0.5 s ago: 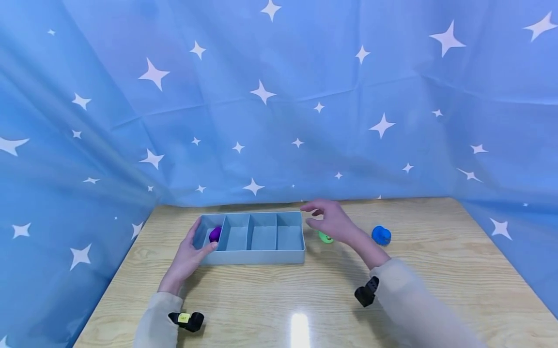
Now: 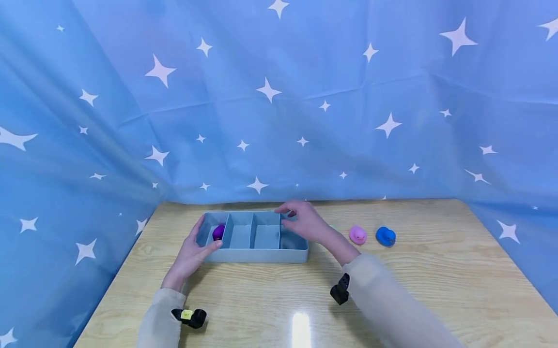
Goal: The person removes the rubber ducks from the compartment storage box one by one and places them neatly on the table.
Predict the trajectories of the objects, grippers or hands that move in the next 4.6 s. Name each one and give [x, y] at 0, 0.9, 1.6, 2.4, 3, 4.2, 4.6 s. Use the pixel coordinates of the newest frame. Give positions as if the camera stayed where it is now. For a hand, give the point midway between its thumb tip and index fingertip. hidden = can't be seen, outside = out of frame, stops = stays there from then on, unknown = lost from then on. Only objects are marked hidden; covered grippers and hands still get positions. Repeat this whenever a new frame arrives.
right hand: [286, 217] [235, 227] [218, 231] [219, 233] [223, 235] [217, 231] [222, 226]

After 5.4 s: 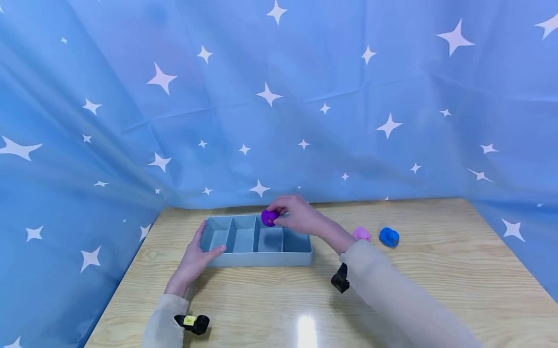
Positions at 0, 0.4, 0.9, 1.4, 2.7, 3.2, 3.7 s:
purple rubber duck: [269, 217] [294, 218] [340, 217] [370, 219] [415, 234] stops
right hand: [277, 218] [303, 219] [350, 219] [381, 220] [426, 235] stops

